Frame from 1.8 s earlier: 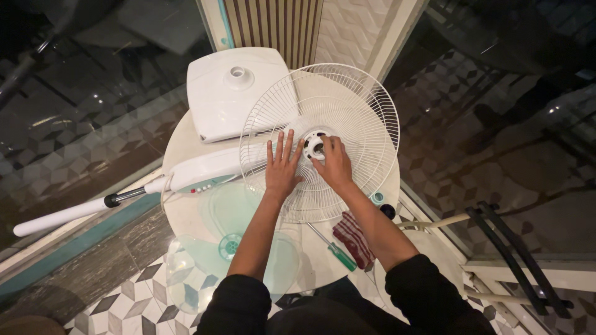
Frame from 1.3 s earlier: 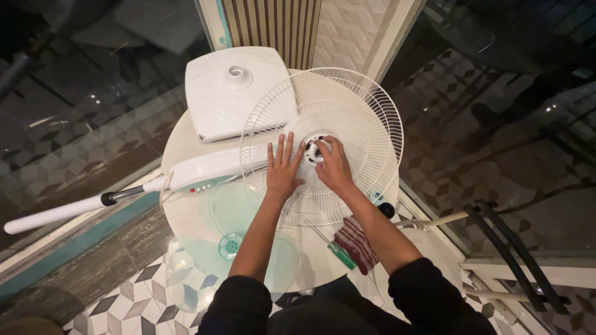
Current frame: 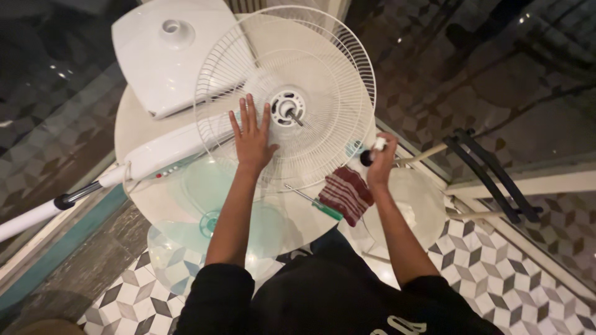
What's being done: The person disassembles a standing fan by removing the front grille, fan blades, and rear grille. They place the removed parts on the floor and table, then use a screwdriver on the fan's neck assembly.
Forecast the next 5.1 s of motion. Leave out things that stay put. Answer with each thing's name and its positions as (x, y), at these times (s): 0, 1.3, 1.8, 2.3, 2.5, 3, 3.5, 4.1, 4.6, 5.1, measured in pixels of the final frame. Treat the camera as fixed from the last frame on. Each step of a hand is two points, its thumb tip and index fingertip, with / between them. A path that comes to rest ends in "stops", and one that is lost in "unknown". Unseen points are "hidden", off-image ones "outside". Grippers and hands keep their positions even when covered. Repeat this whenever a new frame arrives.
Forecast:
white wire fan grille: (286, 100) (284, 104) (285, 104) (285, 105) (285, 106) (285, 108) (288, 110) (289, 115) (289, 119) (290, 120)
white plastic ring nut: (380, 143) (364, 144) (366, 139) (370, 140) (368, 154) (360, 162) hidden hidden hidden hidden
left hand: (278, 148)/(266, 102) (279, 151)/(268, 104) (279, 151)/(269, 106) (281, 154)/(271, 108) (281, 154)/(270, 108) (281, 155)/(269, 109) (282, 158)/(271, 113) (283, 161)/(273, 119) (341, 227)/(349, 213) (333, 226)/(343, 215)
right hand: (378, 148)/(378, 136) (357, 141)/(368, 127) (354, 138)/(365, 128) (361, 135)/(370, 127) (362, 154)/(372, 140) (352, 167)/(374, 141) (358, 153)/(363, 142) (356, 157)/(362, 146) (358, 157)/(365, 147) (365, 152)/(372, 143)

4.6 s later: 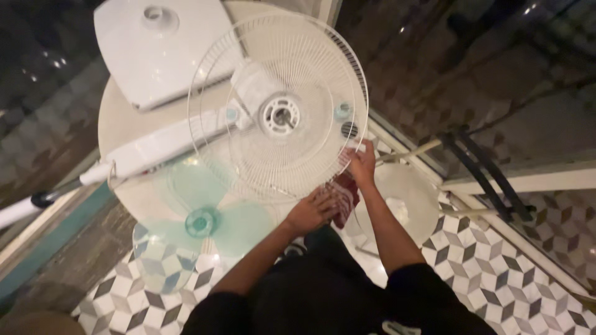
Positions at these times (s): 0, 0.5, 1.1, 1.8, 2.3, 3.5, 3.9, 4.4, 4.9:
white wire fan grille: (279, 109) (280, 110) (288, 106) (296, 115) (323, 109) (416, 157) (438, 204) (455, 284) (448, 306)
left hand: (328, 221)/(337, 208) (320, 220)/(331, 209) (314, 221)/(324, 210) (313, 226)/(322, 216) (308, 229)/(318, 221) (338, 174)/(315, 155) (356, 208)/(349, 184) (377, 247)/(380, 232) (378, 271)/(381, 257)
right hand: (350, 150)/(357, 140) (357, 145)/(364, 137) (361, 144)/(369, 136) (375, 144)/(381, 138) (398, 149)/(404, 143) (474, 216)/(484, 213) (491, 270)/(501, 267) outside outside

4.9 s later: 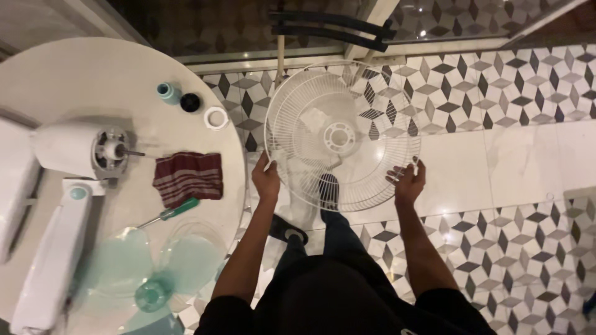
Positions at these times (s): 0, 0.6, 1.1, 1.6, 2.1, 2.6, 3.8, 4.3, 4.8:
white wire fan grille: (342, 137) (336, 116) (321, 121) (317, 128) (306, 100) stops
chair with black backrest: (324, 93) (324, 93) (324, 93) (324, 93) (324, 93) (321, 84) (302, 63) stops
left hand: (273, 163)/(266, 150) (285, 159)/(274, 151) (278, 156)/(268, 148) (276, 154)/(270, 149) (280, 149)/(267, 150) (282, 37)/(259, 29) (289, 76)/(272, 69) (311, 103)/(295, 89) (237, 122)/(214, 104)
right hand: (410, 166)/(414, 158) (410, 123)/(411, 114) (380, 114)/(380, 107) (367, 124)/(370, 117) (367, 78)/(381, 67) (366, 49)/(369, 45) (358, 51)/(358, 43) (345, 75)/(342, 71) (253, 95)/(246, 86)

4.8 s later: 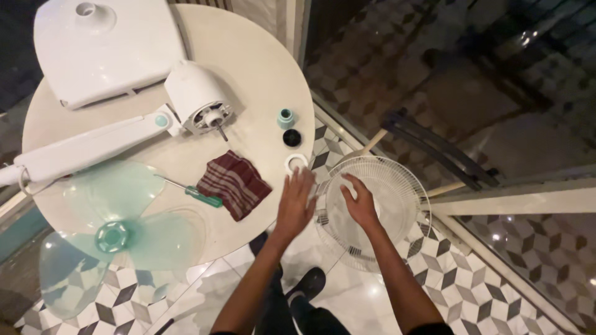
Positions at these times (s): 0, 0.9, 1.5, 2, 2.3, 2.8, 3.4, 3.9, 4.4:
translucent teal fan blade: (114, 236) (114, 236) (114, 236) (114, 236) (114, 236) (105, 229) (64, 247) (214, 204) (368, 236)
left hand: (315, 198)/(313, 173) (254, 190)/(248, 165) (227, 256)/(209, 235) (140, 278)/(113, 267) (85, 283)/(51, 273) (90, 282)/(82, 259) (52, 317)/(39, 291) (171, 253)/(174, 235) (307, 258)/(312, 231)
right hand: (342, 186)/(343, 175) (274, 180)/(278, 164) (254, 223)/(253, 205) (197, 242)/(199, 229) (179, 240)/(191, 221) (184, 234)/(186, 224) (167, 249)/(165, 237) (291, 270)/(294, 252) (411, 317)/(413, 303)

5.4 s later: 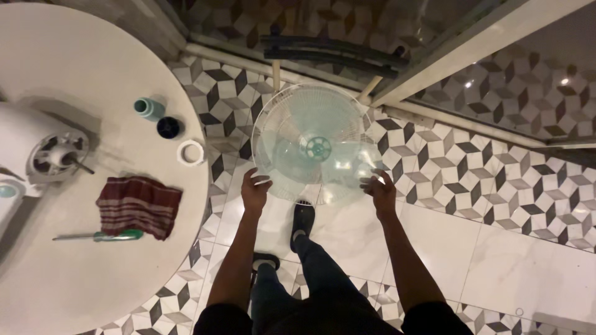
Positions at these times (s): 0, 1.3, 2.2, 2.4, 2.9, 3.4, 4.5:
white plastic ring nut: (191, 153) (191, 153) (191, 153) (191, 153) (173, 126) (177, 115) (195, 145)
translucent teal fan blade: (318, 148) (309, 138) stops
teal blade cap: (148, 109) (148, 109) (148, 109) (148, 109) (148, 109) (148, 109) (171, 119)
black round knob: (169, 128) (169, 128) (169, 128) (169, 128) (169, 128) (169, 128) (189, 145)
left hand: (269, 182)/(257, 168) (277, 179)/(262, 165) (273, 201)/(263, 185) (239, 196)/(227, 179) (119, 145)/(92, 124) (95, 97)/(63, 68) (158, 123)/(142, 103)
right hand: (371, 176)/(371, 169) (359, 163)/(365, 155) (319, 161)/(319, 152) (282, 148)/(280, 137) (159, 137)/(153, 115) (155, 109)/(153, 100) (181, 136)/(180, 127)

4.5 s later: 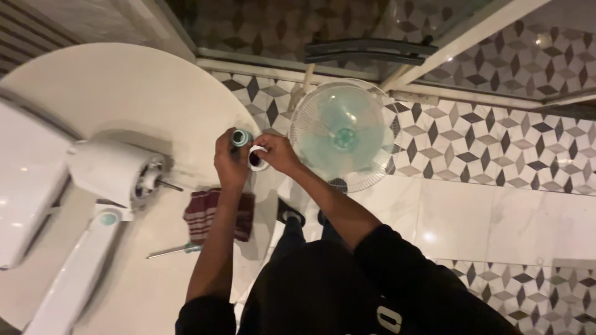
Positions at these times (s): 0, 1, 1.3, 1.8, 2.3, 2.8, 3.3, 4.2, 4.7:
white plastic ring nut: (258, 158) (382, 137) (381, 136) (389, 134) (388, 134) (379, 135) stops
teal blade cap: (240, 139) (365, 124) (371, 121) (377, 138) (371, 138) (365, 136) stops
black round knob: (255, 159) (380, 134) (379, 134) (383, 133) (381, 132) (376, 131) stops
left hand: (248, 143)/(233, 128) (369, 131)/(364, 115) (372, 128)/(371, 111) (373, 145)/(376, 129) (368, 148)/(370, 134) (372, 152)/(369, 136) (379, 172)/(374, 153) (251, 237)/(227, 226) (228, 232)/(197, 227)
right hand: (256, 152)/(254, 143) (385, 138)/(389, 133) (383, 136)/(386, 130) (386, 138)/(388, 129) (388, 137)/(390, 126) (395, 140)/(397, 132) (399, 152)/(401, 143) (271, 199)/(262, 185) (228, 203)/(215, 186)

